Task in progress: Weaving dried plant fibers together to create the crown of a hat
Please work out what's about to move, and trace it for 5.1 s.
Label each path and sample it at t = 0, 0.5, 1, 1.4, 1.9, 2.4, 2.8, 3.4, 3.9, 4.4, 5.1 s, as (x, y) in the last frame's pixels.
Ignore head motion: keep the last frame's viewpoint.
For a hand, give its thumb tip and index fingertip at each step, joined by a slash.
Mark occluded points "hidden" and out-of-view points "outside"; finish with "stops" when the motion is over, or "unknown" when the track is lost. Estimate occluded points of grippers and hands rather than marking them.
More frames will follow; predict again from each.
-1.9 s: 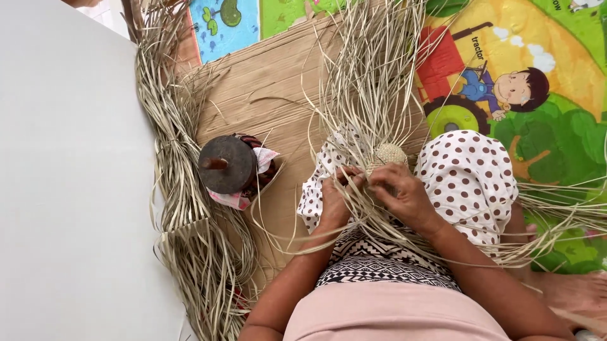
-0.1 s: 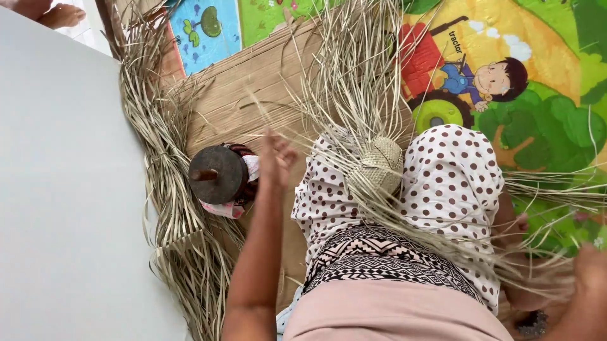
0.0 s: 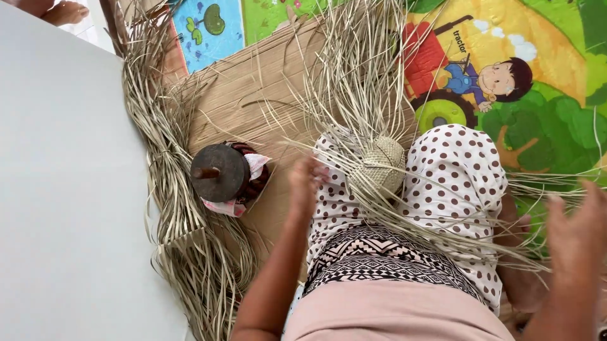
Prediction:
partly woven straw hat crown with loose fibers: (377, 168) (388, 169) (385, 169) (382, 168) (381, 181) (385, 180) (377, 175) (381, 170) (378, 168) (378, 169) (383, 167)
left hand: (310, 155)/(318, 158) (370, 170)/(366, 191) (372, 176)/(364, 172) (369, 176)/(365, 172) (384, 175)/(380, 162) (387, 178)/(384, 159) (340, 198)/(348, 189) (336, 177)/(324, 166) (354, 183)/(353, 190) (358, 182)/(360, 191) (357, 187)/(358, 187)
right hand: (549, 203)/(582, 183) (377, 199)/(382, 200) (391, 180)/(387, 178) (370, 180)/(366, 170) (365, 168)/(359, 173) (270, 266)/(271, 271) (388, 167)/(383, 156) (401, 182)/(402, 165) (386, 187)/(384, 164) (358, 190)/(354, 185) (352, 178)/(346, 176)

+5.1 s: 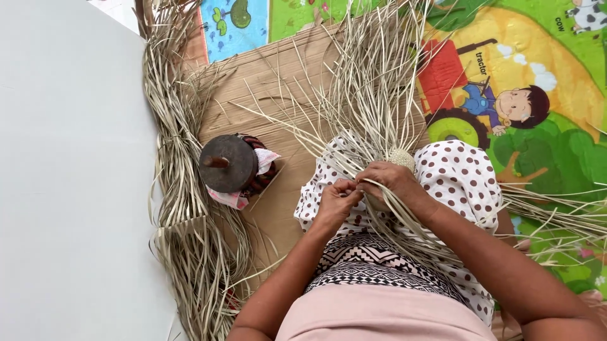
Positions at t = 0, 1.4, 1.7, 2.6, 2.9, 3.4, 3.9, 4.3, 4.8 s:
left hand: (364, 192)/(365, 192) (364, 178)/(362, 176) (365, 181)/(368, 187) (367, 179)/(365, 177) (368, 179)/(368, 184) (374, 184)/(375, 184) (373, 176)/(370, 174) (374, 176)/(369, 175) (387, 186)/(385, 190)
right hand: (360, 183)/(355, 181) (365, 189)/(360, 187) (367, 191)/(367, 186) (373, 188)/(367, 187) (371, 188)/(365, 189) (362, 169)/(359, 169) (369, 183)/(368, 176) (376, 191)/(369, 187) (357, 161)/(358, 161)

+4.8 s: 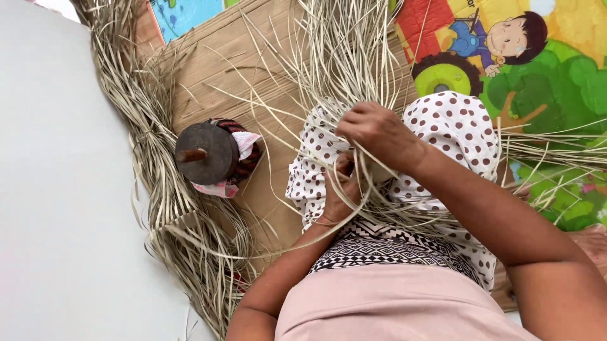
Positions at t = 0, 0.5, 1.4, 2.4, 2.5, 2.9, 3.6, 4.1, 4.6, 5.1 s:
left hand: (373, 158)/(372, 162) (359, 150)/(357, 149) (364, 148)/(362, 151) (355, 150)/(353, 147) (358, 150)/(354, 144) (356, 150)/(351, 147) (354, 161)/(357, 158) (365, 160)/(364, 164) (361, 156)/(363, 159) (364, 156)/(361, 152)
right hand: (338, 135)/(339, 135) (354, 148)/(355, 143) (361, 146)/(359, 145) (352, 146)/(349, 144) (358, 147)/(355, 141) (354, 150)/(350, 145) (325, 128)/(320, 133) (308, 103)/(291, 103) (330, 92)/(335, 96) (361, 149)/(359, 149)

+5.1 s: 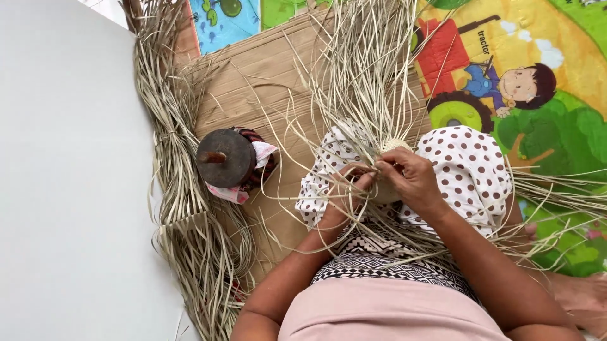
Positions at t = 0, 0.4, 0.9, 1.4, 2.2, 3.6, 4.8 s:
partly woven straw hat crown with loose fibers: (389, 170) (393, 167) (397, 172) (393, 158) (392, 166) (397, 177) (395, 164)
left hand: (379, 174)/(376, 171) (378, 169)/(377, 175) (308, 122)/(306, 124) (305, 139)/(318, 152) (382, 171)/(376, 165) (393, 182)/(386, 184) (375, 183)/(373, 184)
right hand: (377, 167)/(375, 167) (373, 205)/(367, 174) (456, 222)/(450, 227) (584, 207)/(589, 198) (381, 172)/(375, 159) (290, 229)/(284, 233) (365, 186)/(361, 178)

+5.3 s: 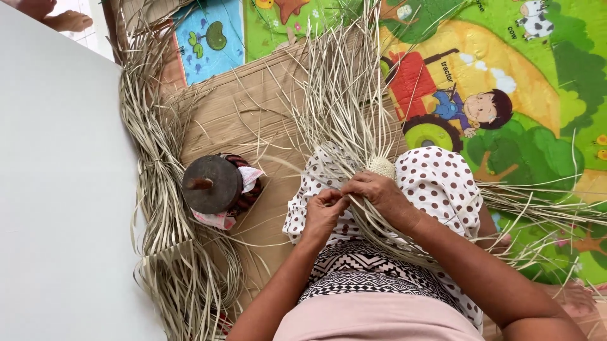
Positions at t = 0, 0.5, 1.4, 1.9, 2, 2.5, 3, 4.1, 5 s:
left hand: (352, 197)/(349, 199) (347, 197)/(349, 195) (346, 190)/(348, 191) (346, 195)/(339, 190) (346, 193)/(343, 189) (350, 194)/(349, 192) (341, 190)/(341, 190) (348, 193)/(349, 194) (358, 196)/(354, 192)
right hand: (345, 199)/(341, 196) (355, 216)/(349, 210) (346, 201)/(339, 195) (336, 190)/(340, 185) (346, 194)/(345, 192) (327, 182)/(329, 182) (344, 203)/(343, 199) (345, 206)/(342, 201) (357, 200)/(352, 193)

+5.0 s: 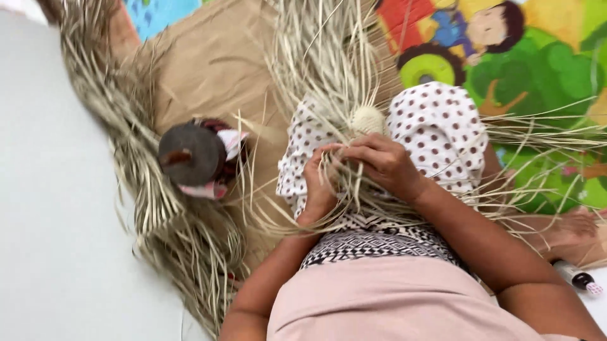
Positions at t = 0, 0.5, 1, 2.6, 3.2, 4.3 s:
partly woven straw hat crown with loose fibers: (363, 134) (355, 151) (356, 148) (356, 133) (372, 141) (354, 140)
left hand: (349, 155)/(343, 150) (350, 154)/(354, 159) (343, 150)/(340, 148) (221, 106)/(242, 111) (353, 155)/(350, 150) (316, 178)/(324, 167)
right hand: (347, 161)/(341, 154) (326, 132)/(310, 127) (335, 138)/(340, 139) (582, 181)/outside (363, 187)/(363, 184) (353, 139)/(351, 131)

